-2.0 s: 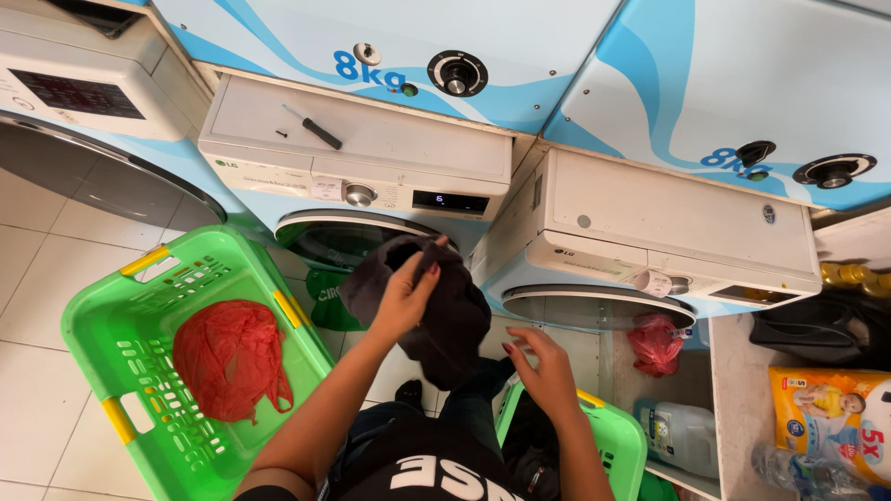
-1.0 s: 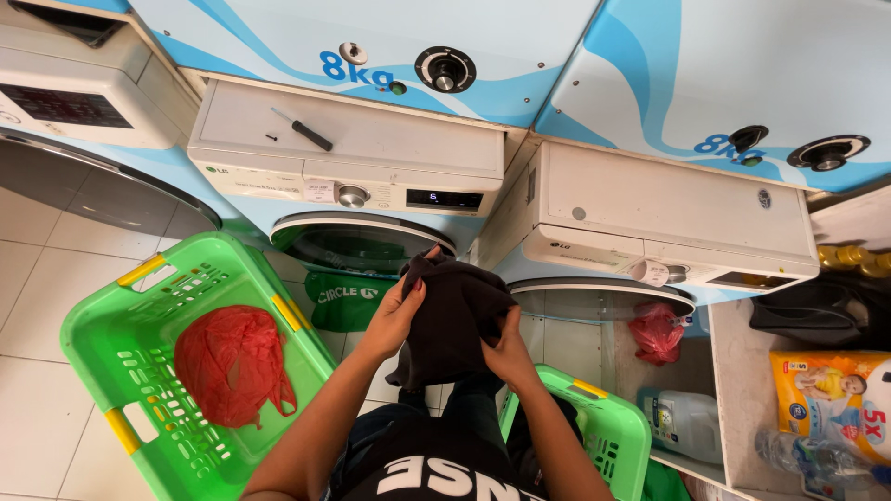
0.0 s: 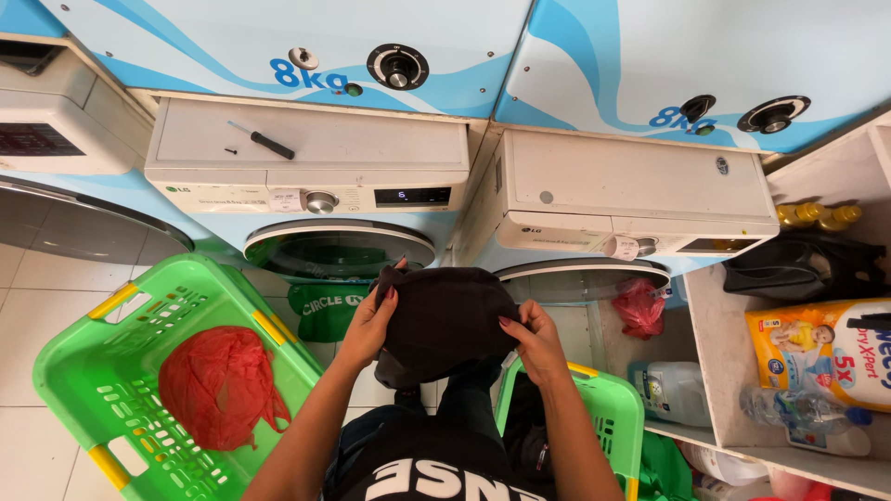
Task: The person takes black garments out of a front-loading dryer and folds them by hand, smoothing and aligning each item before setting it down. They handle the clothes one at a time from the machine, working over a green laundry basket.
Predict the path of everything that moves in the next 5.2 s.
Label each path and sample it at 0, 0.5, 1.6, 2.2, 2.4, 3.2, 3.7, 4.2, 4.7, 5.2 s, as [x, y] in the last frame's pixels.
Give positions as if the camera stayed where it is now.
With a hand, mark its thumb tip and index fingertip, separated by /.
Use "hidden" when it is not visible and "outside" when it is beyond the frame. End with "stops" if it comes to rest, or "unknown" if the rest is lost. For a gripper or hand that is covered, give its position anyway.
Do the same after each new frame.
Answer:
black garment with pink trim: [443, 320] [440, 339] [535, 426] [557, 482] [592, 500] [554, 469] [587, 477] [588, 476] [585, 487] [498, 435]
left hand: [395, 292]/[403, 264] [394, 301]/[405, 276] [473, 370]/[484, 343] [570, 431]/[584, 405] [601, 462]/[623, 433] [558, 398]/[575, 376] [538, 389]/[554, 366] [539, 399]/[554, 376] [539, 390]/[552, 374] [591, 457]/[605, 434]
right hand: [505, 322]/[523, 321] [516, 334]/[530, 330] [689, 457]/[699, 466] outside outside/[589, 499] outside outside outside/[712, 498] outside [544, 491]/[589, 435]

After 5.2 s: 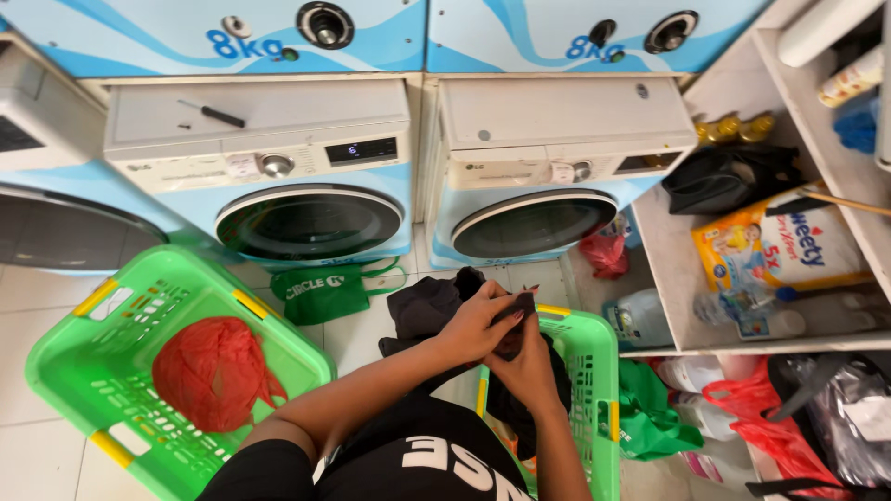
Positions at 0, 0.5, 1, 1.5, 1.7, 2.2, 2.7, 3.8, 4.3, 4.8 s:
black garment with pink trim: [439, 313] [498, 342] [542, 345] [511, 298] [521, 338] [551, 357] [575, 363] [594, 406] [521, 368] [521, 368]
left hand: [518, 317]/[527, 296] [468, 342]/[471, 290] [460, 257]/[473, 236] [536, 341]/[598, 337] [537, 349]/[580, 312] [521, 364]/[539, 305] [556, 348]/[564, 322] [530, 382]/[541, 366] [525, 377]/[536, 364] [499, 326]/[513, 312]
right hand: [482, 352]/[516, 301] [529, 337]/[531, 321] [622, 373]/[633, 358] [544, 360]/[580, 314] [546, 346]/[559, 323] [581, 388]/[601, 365] [622, 446]/[689, 454] [608, 404]/[657, 399] [608, 404]/[639, 385] [589, 357]/[613, 339]

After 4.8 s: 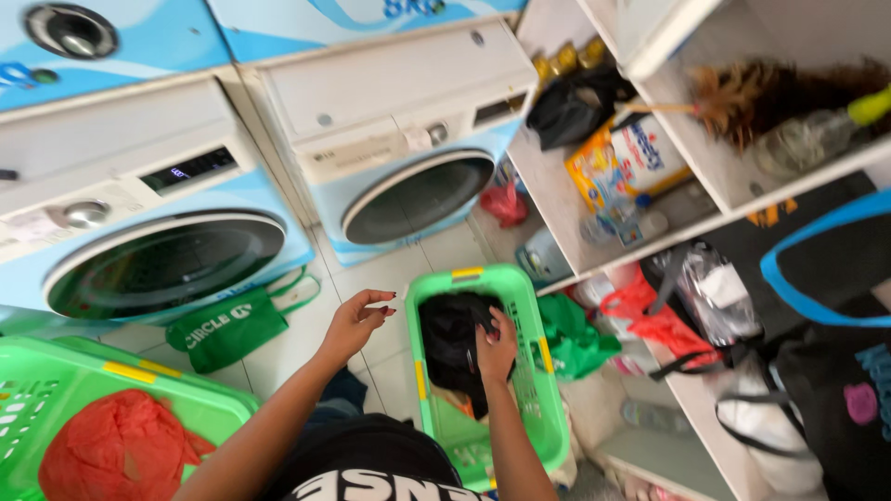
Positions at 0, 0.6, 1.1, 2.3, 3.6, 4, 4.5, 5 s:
small black garment: hidden hidden hidden outside outside outside [321, 140] [330, 136]
left hand: [381, 313]/[393, 295] [188, 188]/[194, 171] [111, 97]/[113, 77] outside [196, 23]/[202, 4] [193, 68]/[204, 50] [288, 142]/[305, 134] [264, 122]/[267, 117]
right hand: [475, 314]/[491, 290] [363, 157]/[359, 140] outside outside outside outside [321, 54]/[334, 28] [389, 96]/[396, 84]

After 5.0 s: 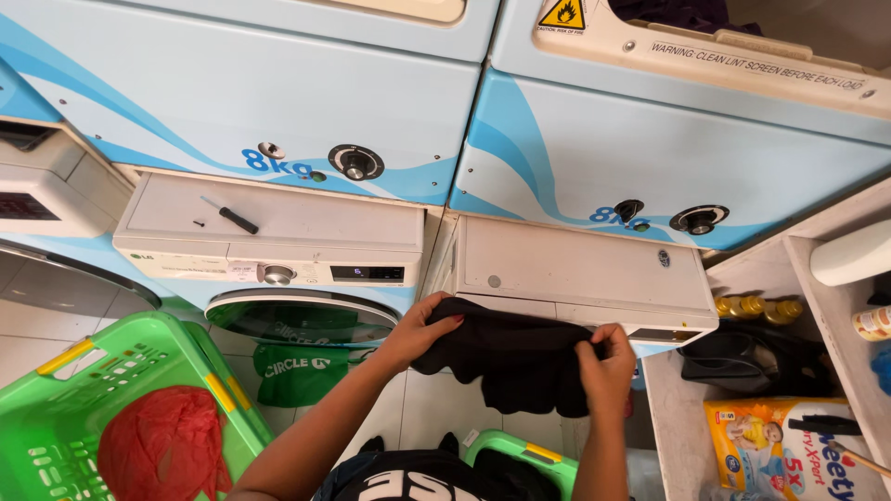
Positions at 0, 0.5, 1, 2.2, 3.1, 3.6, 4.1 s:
small black garment: [508, 355] [432, 348] [460, 364] [434, 344] [440, 347] [430, 341] [434, 350]
left hand: [459, 320]/[463, 312] [472, 334]/[484, 322] [464, 342]/[465, 329] [459, 318]/[462, 327] [443, 328]/[428, 324] [430, 329]/[439, 327] [418, 332]/[431, 318]
right hand: [580, 341]/[594, 338] [483, 352]/[499, 337] [477, 341]/[478, 332] [474, 325]/[458, 326] [449, 331]/[445, 317] [463, 318]/[449, 315] [458, 322]/[434, 323]

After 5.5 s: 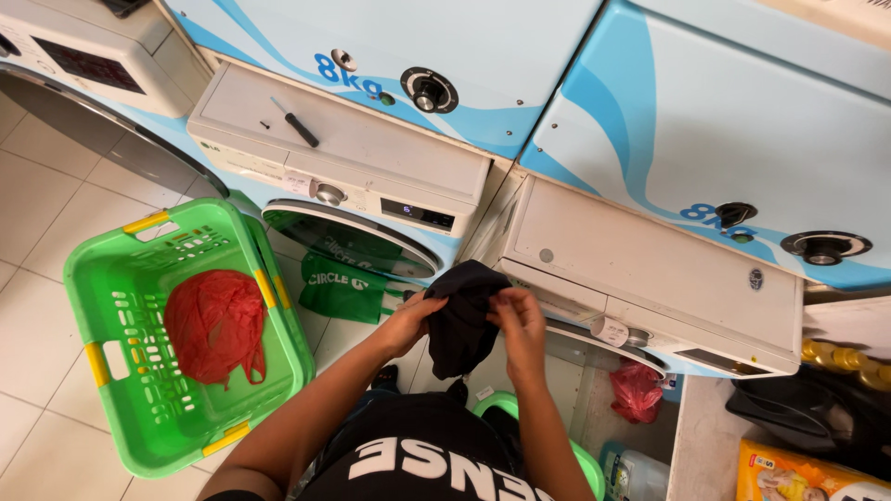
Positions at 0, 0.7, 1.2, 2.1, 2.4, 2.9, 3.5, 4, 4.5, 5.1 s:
small black garment: [462, 317] [469, 319] [469, 312] [502, 298] [506, 305] [485, 291] [458, 280] [470, 312] [457, 362] [446, 491]
left hand: [440, 297]/[456, 293] [445, 292]/[458, 292] [428, 303]/[431, 269] [468, 311]/[483, 301] [499, 334]/[471, 287] [466, 275]/[473, 271] [427, 269]/[438, 264] [425, 294]/[422, 273] [436, 379]/[454, 377] [429, 469]/[467, 439]
right hand: [503, 299]/[501, 294] [493, 310]/[486, 303] [526, 297]/[512, 290] [567, 315]/[559, 296] [557, 321]/[551, 302] [542, 298]/[547, 277] [486, 313]/[492, 301] [523, 302]/[503, 289] [513, 351]/[499, 338] outside

